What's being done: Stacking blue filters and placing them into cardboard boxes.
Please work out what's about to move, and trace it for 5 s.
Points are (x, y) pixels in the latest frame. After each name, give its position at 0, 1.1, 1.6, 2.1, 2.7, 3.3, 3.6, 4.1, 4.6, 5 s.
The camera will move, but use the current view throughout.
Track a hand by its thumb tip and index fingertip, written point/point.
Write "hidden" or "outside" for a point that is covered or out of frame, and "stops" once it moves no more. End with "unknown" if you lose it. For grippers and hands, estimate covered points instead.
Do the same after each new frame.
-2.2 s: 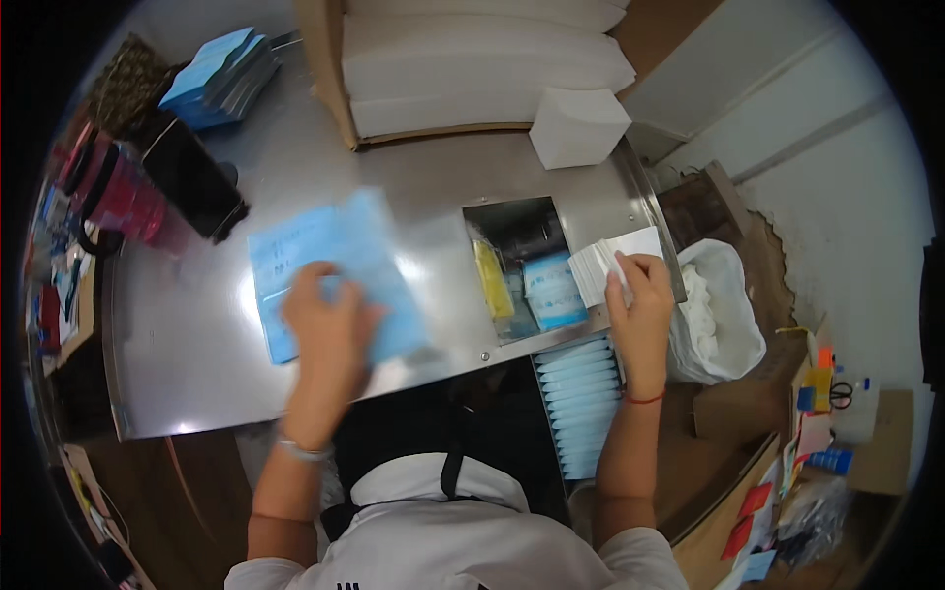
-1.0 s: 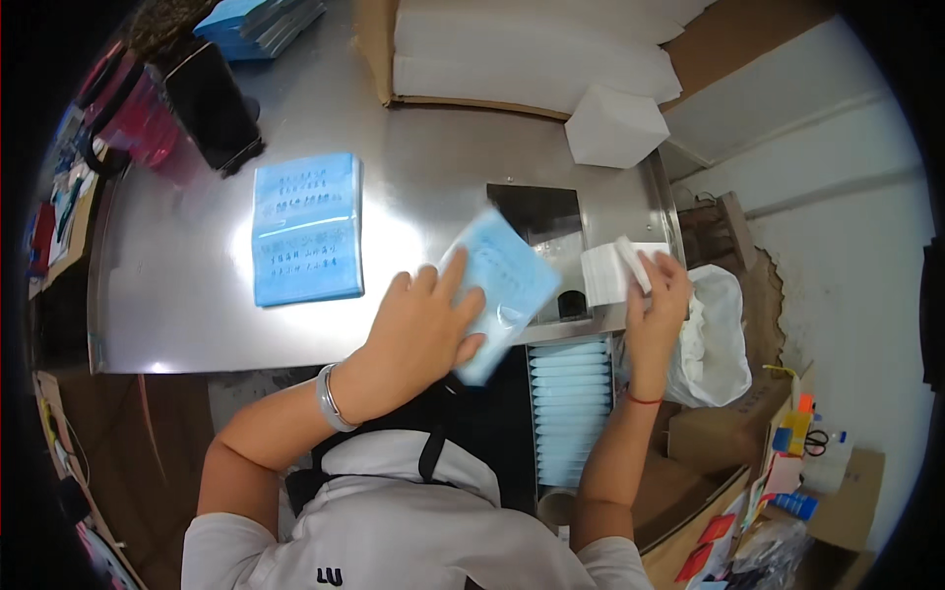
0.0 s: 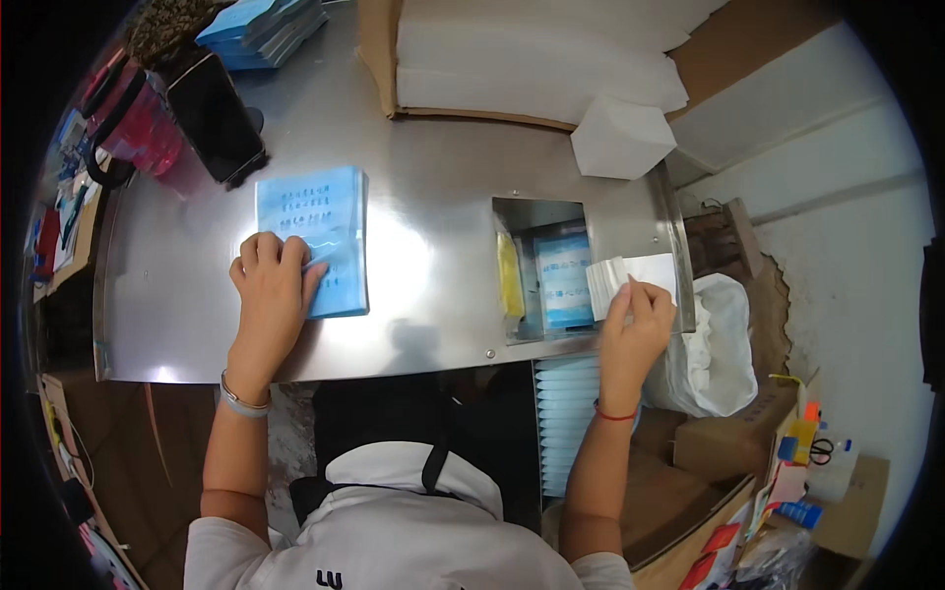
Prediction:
blue printed plastic pouch: (313, 242) (478, 312) (493, 309) (565, 306) hidden hidden hidden hidden hidden hidden
blue printed plastic pouch: hidden (321, 243) (321, 243) (321, 243) (483, 297) (479, 297) (489, 309) (497, 302) (524, 256) (568, 293)
small bunch of white tissues: hidden (623, 276) (510, 312) hidden hidden hidden hidden hidden hidden hidden
small bunch of white tissues: hidden hidden hidden (615, 276) (467, 355) (449, 265) (463, 345) (487, 344) hidden hidden
small bunch of white tissues: hidden hidden hidden hidden hidden hidden (631, 283) (511, 310) hidden hidden
left hand: (319, 273)/(306, 250) (492, 344)/(491, 296) (461, 328)/(499, 297) (360, 289)/(340, 240) (439, 338)/(457, 302) (478, 332)/(473, 290) (462, 347)/(461, 304) (461, 343)/(461, 289) (494, 373)/(540, 330) (134, 239)/(242, 181)
right hand: (622, 293)/(629, 278) (617, 295)/(626, 277) (495, 327)/(485, 304) (609, 284)/(621, 273) (515, 356)/(504, 325) (605, 295)/(614, 275) (608, 311)/(618, 279) (531, 319)/(508, 284) (522, 273)/(525, 267) (605, 283)/(631, 263)

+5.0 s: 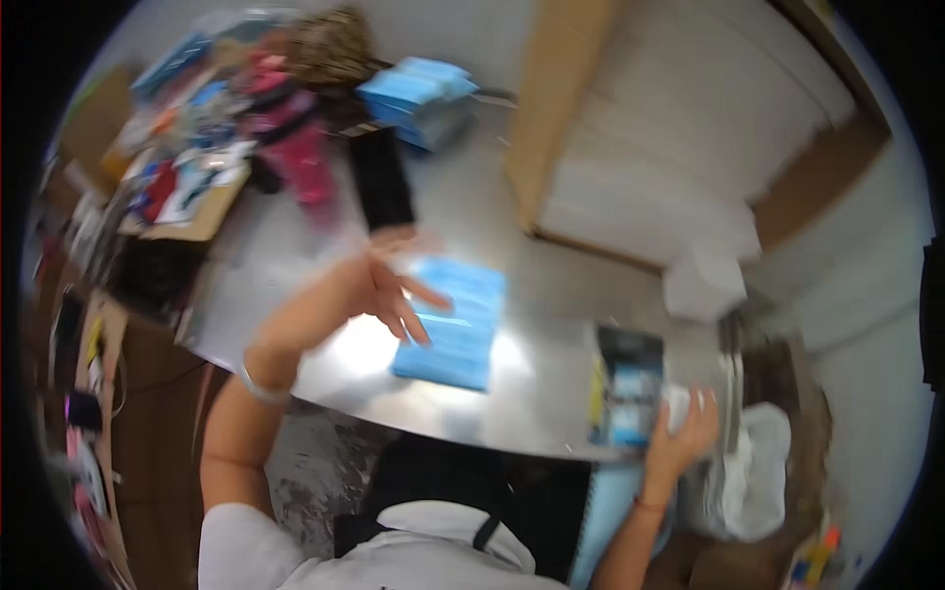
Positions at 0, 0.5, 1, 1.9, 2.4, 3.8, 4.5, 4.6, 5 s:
blue printed plastic pouch: (450, 322) (450, 322) (450, 322) (450, 322) (450, 322) (454, 311) (569, 410) stops
small bunch of white tissues: (676, 406) (674, 400) (674, 403) (674, 399) hidden hidden (687, 412) (575, 433) (567, 387)
left hand: (321, 270)/(417, 258) (353, 481)/(348, 459) (358, 558)/(371, 546) (98, 223)/(151, 339) (484, 505)/(488, 479) (474, 364)/(472, 316) (549, 435)/(557, 410) (530, 430)/(547, 399) (529, 428)/(551, 407)
right hand: (664, 401)/(689, 385) (660, 398)/(687, 385) (661, 402)/(689, 387) (662, 398)/(688, 389) (663, 395)/(689, 388) (682, 413)/(688, 409) (666, 431)/(680, 409) (599, 442)/(604, 420) (649, 414)/(652, 395)

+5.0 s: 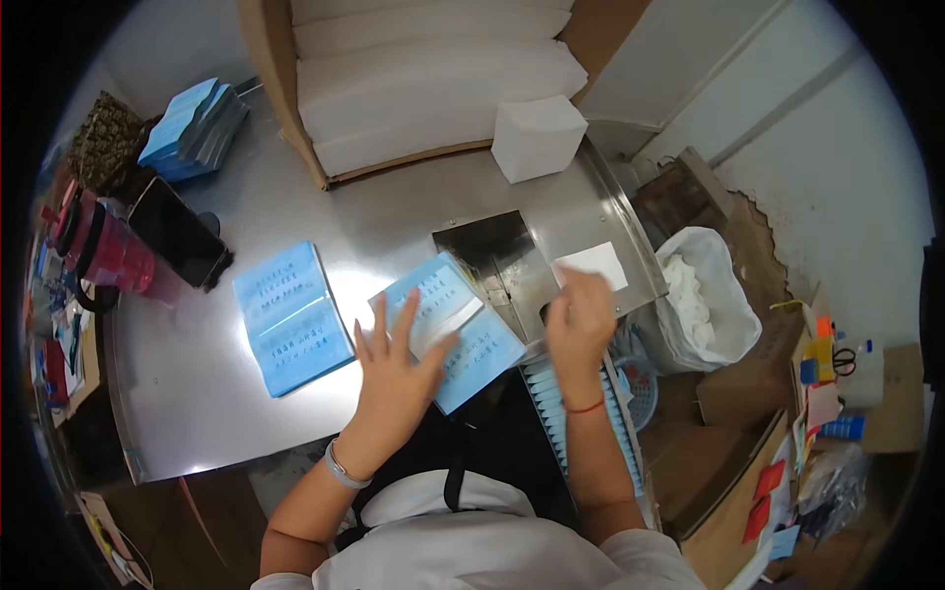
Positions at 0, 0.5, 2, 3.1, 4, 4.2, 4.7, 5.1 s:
blue printed plastic pouch: (447, 330) (461, 335) (530, 318) hidden hidden hidden hidden hidden
blue printed plastic pouch: (292, 317) (292, 317) (292, 317) (292, 317) (445, 341) (433, 336) (441, 331) (445, 331)
tall stack of white tissues: (537, 139) (537, 139) (533, 133) (589, 230) (596, 238) stops
small bunch of white tissues: (442, 313) (473, 369) hidden hidden hidden hidden hidden hidden
small bunch of white tissues: hidden hidden hidden hidden (519, 282) (423, 316) (425, 303) (420, 294)
left hand: (430, 372)/(435, 341) (454, 381)/(441, 339) (433, 414)/(423, 416) (317, 336)/(300, 295) (431, 378)/(422, 347) (414, 378)/(409, 345) (420, 377)/(421, 349) (431, 366)/(427, 325)
right hand: (541, 297)/(533, 277) (574, 295)/(574, 266) (534, 114)/(557, 101) (560, 250)/(580, 217) (533, 314)/(522, 276) (436, 358)/(426, 340) (625, 171)/(616, 170) (575, 242)/(584, 237)

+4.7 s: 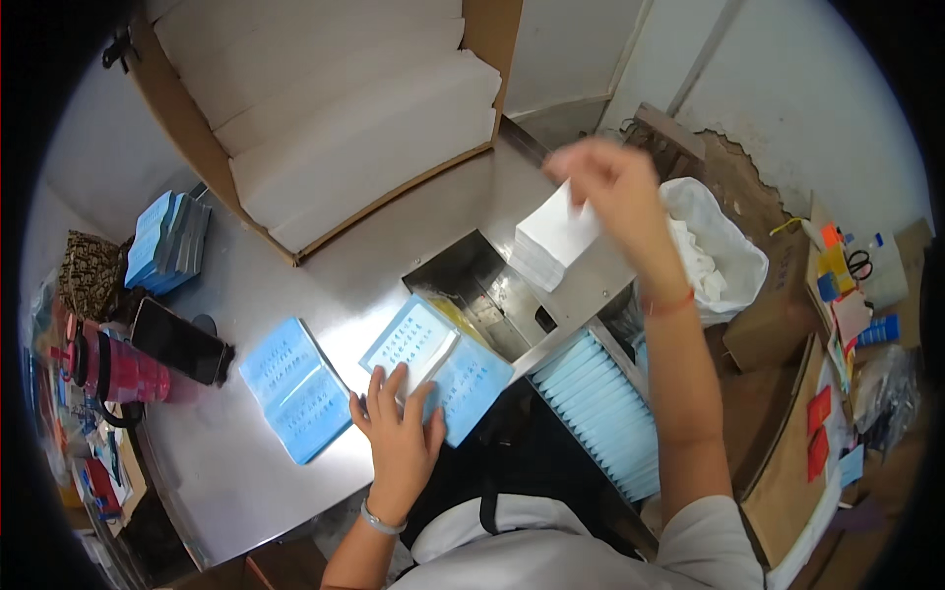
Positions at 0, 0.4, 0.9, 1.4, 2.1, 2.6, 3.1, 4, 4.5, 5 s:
blue printed plastic pouch: (437, 367) (440, 366) (450, 363) (423, 318) hidden hidden hidden hidden hidden hidden
blue printed plastic pouch: (297, 389) (297, 389) (297, 389) (297, 389) (254, 394) (432, 373) (448, 378) (435, 375) stops
small bunch of white tissues: (416, 344) (409, 337) (471, 394) hidden hidden hidden hidden hidden hidden hidden
small bunch of white tissues: hidden hidden hidden hidden hidden (529, 228) (545, 221) (416, 354) (411, 355) (445, 401)
left hand: (431, 415)/(424, 389) (439, 402)/(423, 364) (447, 417)/(439, 376) (440, 422)/(458, 373) (259, 395)/(236, 383) (435, 408)/(425, 396) (440, 416)/(438, 385) (434, 414)/(430, 388) (421, 415)/(418, 398) (446, 408)/(416, 372)
right hand: (561, 158)/(554, 158) (540, 243)/(548, 235) (556, 258)/(548, 230) (432, 347)/(436, 342) (518, 252)/(526, 247) (534, 250)/(536, 217) (558, 247)/(553, 212) (613, 198)/(611, 189) (529, 236)/(546, 217) (547, 253)/(544, 238)

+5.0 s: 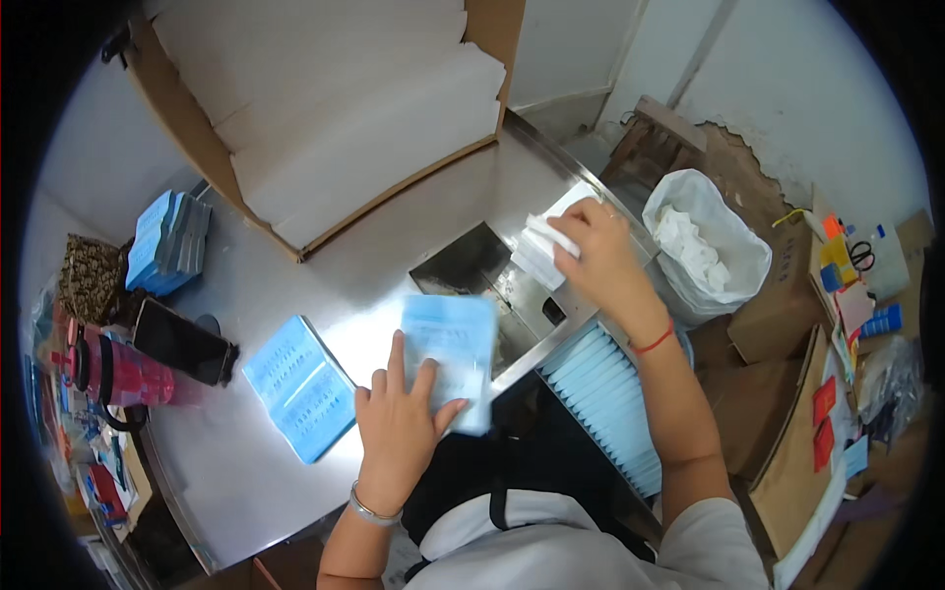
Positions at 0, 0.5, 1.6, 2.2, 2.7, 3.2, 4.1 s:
blue printed plastic pouch: (447, 363) (458, 334) hidden hidden hidden hidden hidden
blue printed plastic pouch: (303, 388) (303, 388) (443, 372) (442, 369) (459, 359) (484, 314) hidden
blue printed plastic pouch: hidden hidden (299, 392) (299, 392) (299, 392) (299, 392) (435, 360)
small bunch of white tissues: hidden hidden (500, 313) (419, 344) hidden hidden hidden
left hand: (456, 403)/(426, 367) (473, 401)/(505, 356) (443, 408)/(433, 382) (448, 408)/(432, 371) (427, 398)/(431, 353) (405, 413)/(373, 374) (414, 416)/(410, 379)
right hand: (554, 245)/(551, 230) (462, 355)/(457, 346) (506, 345)/(490, 316) (551, 262)/(553, 236) (485, 390)/(455, 374) (521, 278)/(524, 264) (497, 371)/(473, 339)

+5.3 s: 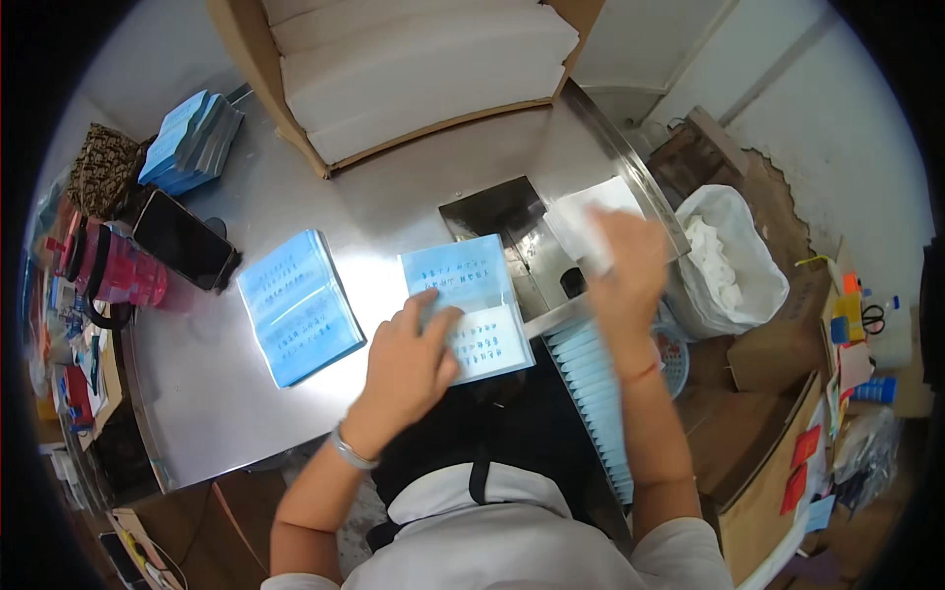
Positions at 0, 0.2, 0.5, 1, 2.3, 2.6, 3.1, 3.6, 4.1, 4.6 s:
blue printed plastic pouch: (467, 310) (470, 303) (494, 273) (565, 281) hidden hidden hidden hidden hidden hidden
blue printed plastic pouch: (300, 307) (300, 307) (300, 307) (295, 299) (473, 282) (462, 299) (423, 266) (423, 266) hidden hidden
blue printed plastic pouch: hidden hidden hidden hidden (305, 309) (305, 309) (305, 309) (305, 309) (302, 304) (473, 300)
small bunch of white tissues: (481, 341) (470, 359) hidden hidden hidden hidden hidden hidden hidden hidden
small bunch of white tissues: (589, 239) (471, 312) hidden hidden hidden hidden hidden hidden hidden hidden
small bunch of white tissues: hidden hidden hidden hidden (594, 231) (468, 340) hidden hidden hidden hidden
small bunch of white tissues: hidden hidden hidden hidden hidden hidden hidden (599, 219) (608, 219) (471, 363)
left hand: (452, 355)/(456, 310) (442, 343)/(457, 283) (444, 384)/(448, 346) (302, 326)/(287, 314) (484, 343)/(454, 301) (450, 339)/(457, 295) (310, 350)/(298, 343) (264, 335)/(277, 296) (316, 335)/(297, 320) (448, 358)/(444, 305)
right hand: (592, 262)/(576, 225) (468, 342)/(453, 324) (516, 267)/(516, 268) (594, 232)/(595, 219) (603, 245)/(599, 213) (483, 340)/(466, 324) (553, 258)/(555, 248) (600, 237)/(600, 225) (601, 244)/(609, 205) (486, 365)/(465, 344)

